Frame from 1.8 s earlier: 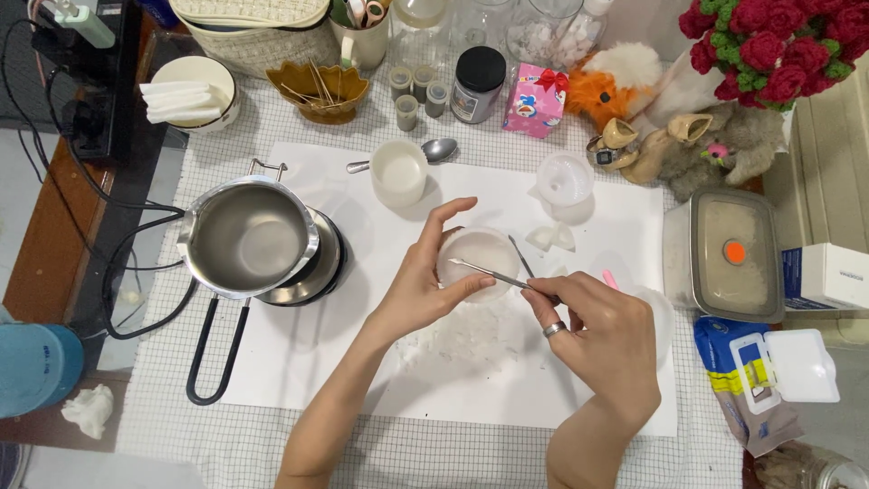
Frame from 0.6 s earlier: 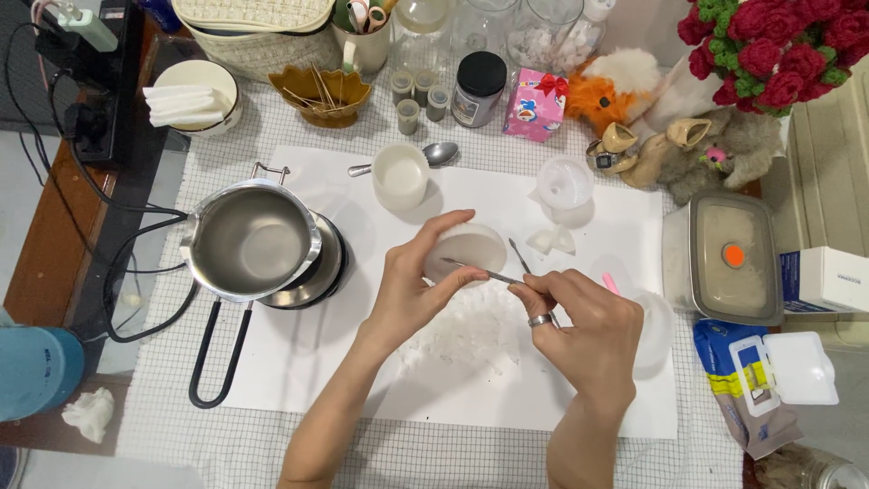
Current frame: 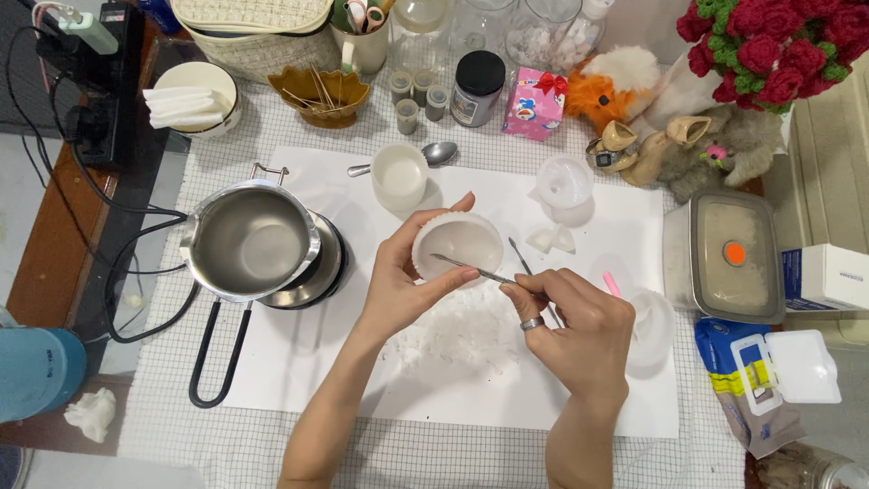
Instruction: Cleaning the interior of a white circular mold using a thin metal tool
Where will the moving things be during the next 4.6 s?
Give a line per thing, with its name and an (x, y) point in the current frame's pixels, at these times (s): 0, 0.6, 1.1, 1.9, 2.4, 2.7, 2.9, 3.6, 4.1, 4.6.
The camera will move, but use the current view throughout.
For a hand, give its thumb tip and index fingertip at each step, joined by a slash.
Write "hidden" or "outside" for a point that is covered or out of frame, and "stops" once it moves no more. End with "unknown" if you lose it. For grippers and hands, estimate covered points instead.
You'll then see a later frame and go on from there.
white circular mold: (458, 250) (463, 245) (458, 240) (444, 257) (443, 254) (435, 238) (445, 248) (447, 247) (441, 244) (432, 242)
thin metal scraping tool: (485, 273) (505, 244) (479, 276) (480, 266) (473, 265) (468, 264) (475, 271) (478, 269) (475, 275) (472, 263)
left hand: (480, 273)/(461, 217) (485, 261)/(467, 201) (476, 267)/(454, 197) (473, 260)/(449, 233) (476, 262)/(444, 221) (469, 257)/(427, 202) (476, 266)/(446, 214) (474, 263)/(447, 219) (465, 266)/(437, 195) (466, 259)/(434, 211)
right hand: (513, 284)/(519, 290) (530, 261)/(538, 272) (507, 287)/(511, 294) (499, 274)/(505, 286) (499, 276)/(508, 287) (491, 275)/(501, 282) (502, 278)/(508, 284) (499, 276)/(508, 282) (493, 282)/(504, 288) (493, 273)/(503, 281)

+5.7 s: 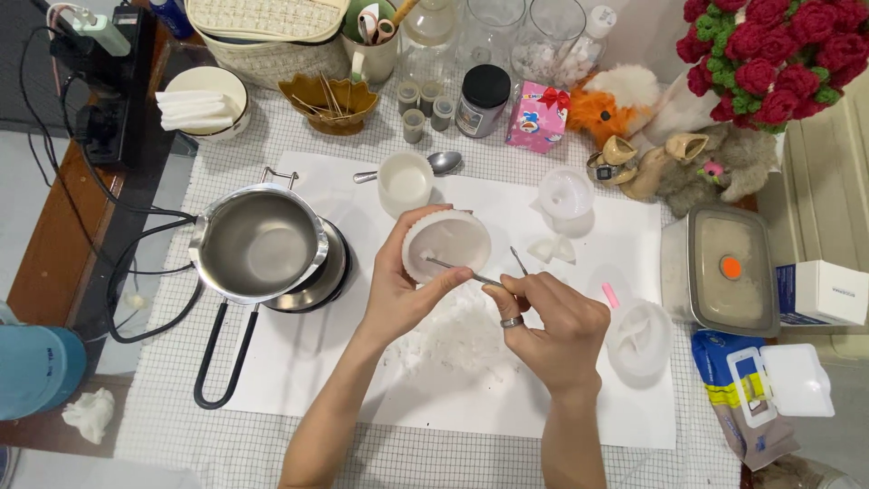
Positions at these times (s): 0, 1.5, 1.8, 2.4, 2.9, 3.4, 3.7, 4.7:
white circular mold: (447, 249) (458, 260) (447, 258) (450, 257) (429, 255) (454, 257) stops
thin metal scraping tool: (478, 277) (482, 283) (480, 277) (481, 280) (483, 260) (490, 276) (485, 264) (486, 277)
left hand: (468, 269)/(443, 206) (479, 277)/(464, 209) (473, 269)/(455, 228) (472, 269)/(452, 222) (452, 244)/(430, 229) (481, 271)/(465, 219) (470, 251)/(451, 229) (475, 266)/(455, 226)
right hand: (491, 282)/(503, 292) (501, 289)/(512, 299) (502, 284)/(513, 295) (506, 285)/(519, 297) (499, 267)/(509, 282) (509, 280)/(521, 290) (501, 272)/(513, 284) (505, 284)/(520, 294)

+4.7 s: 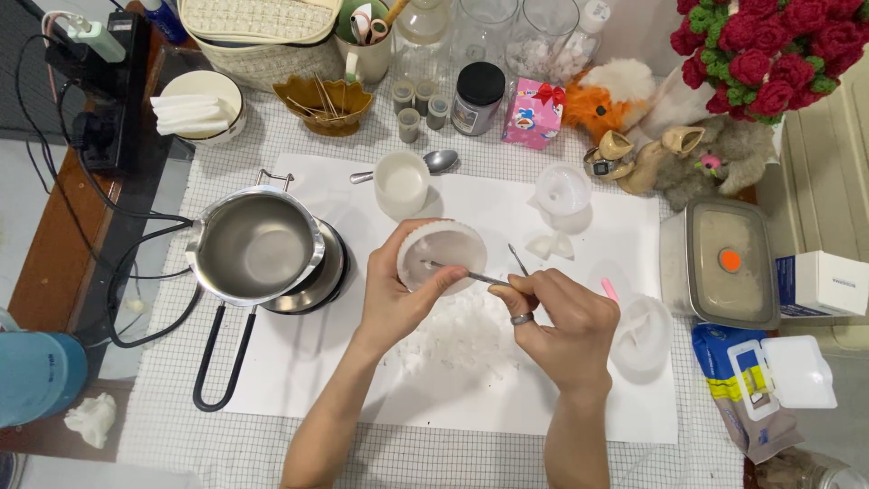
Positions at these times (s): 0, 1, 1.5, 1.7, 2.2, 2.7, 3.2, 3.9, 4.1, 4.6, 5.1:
white circular mold: (441, 258) (430, 255) (428, 257) (419, 256) (429, 256) (448, 257) (445, 266) (434, 255) (430, 258) (426, 238) (433, 257)
thin metal scraping tool: (478, 277) (471, 262) (469, 263) (466, 262) (482, 271) (487, 269) (489, 282) (475, 274) (472, 272) (468, 259) (471, 272)
left hand: (467, 267)/(446, 227) (451, 248)/(432, 225) (454, 248)/(428, 228) (448, 246)/(420, 227) (462, 261)/(438, 225) (471, 276)/(453, 225) (478, 278)/(451, 238) (465, 269)/(438, 222) (461, 266)/(434, 228) (461, 253)/(421, 206) (460, 263)/(433, 228)
right hand: (498, 284)/(513, 294) (488, 274)/(499, 288) (492, 273)/(503, 286) (486, 273)/(497, 285) (500, 278)/(513, 287) (514, 277)/(527, 287) (510, 285)/(524, 295) (500, 283)/(516, 293) (498, 280)/(512, 291) (487, 270)/(502, 284) (497, 279)/(511, 291)

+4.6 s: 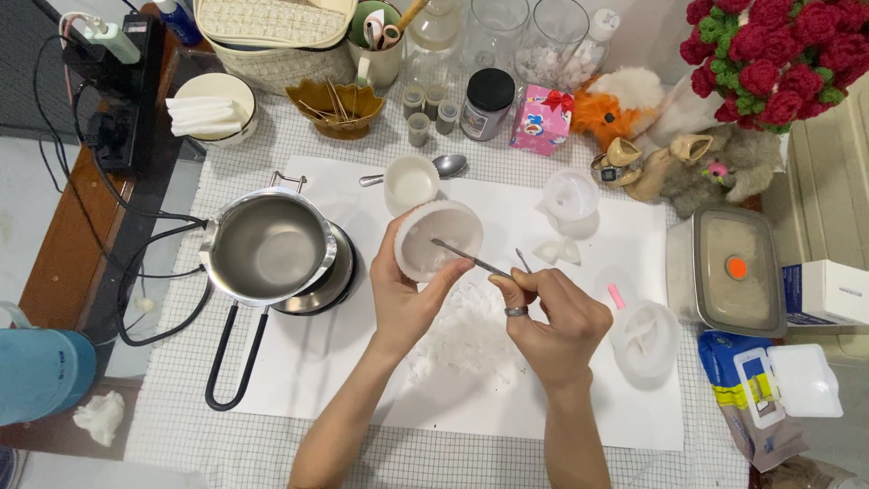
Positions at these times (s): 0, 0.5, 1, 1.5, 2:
white circular mold: (439, 240) (445, 260) (434, 248) (451, 247) (451, 258)
thin metal scraping tool: (479, 262) (482, 274) (474, 268) (488, 278) (481, 271)
left hand: (473, 256)/(435, 209) (472, 266)/(446, 231) (467, 254)/(430, 224) (478, 266)/(435, 203) (474, 263)/(448, 234)

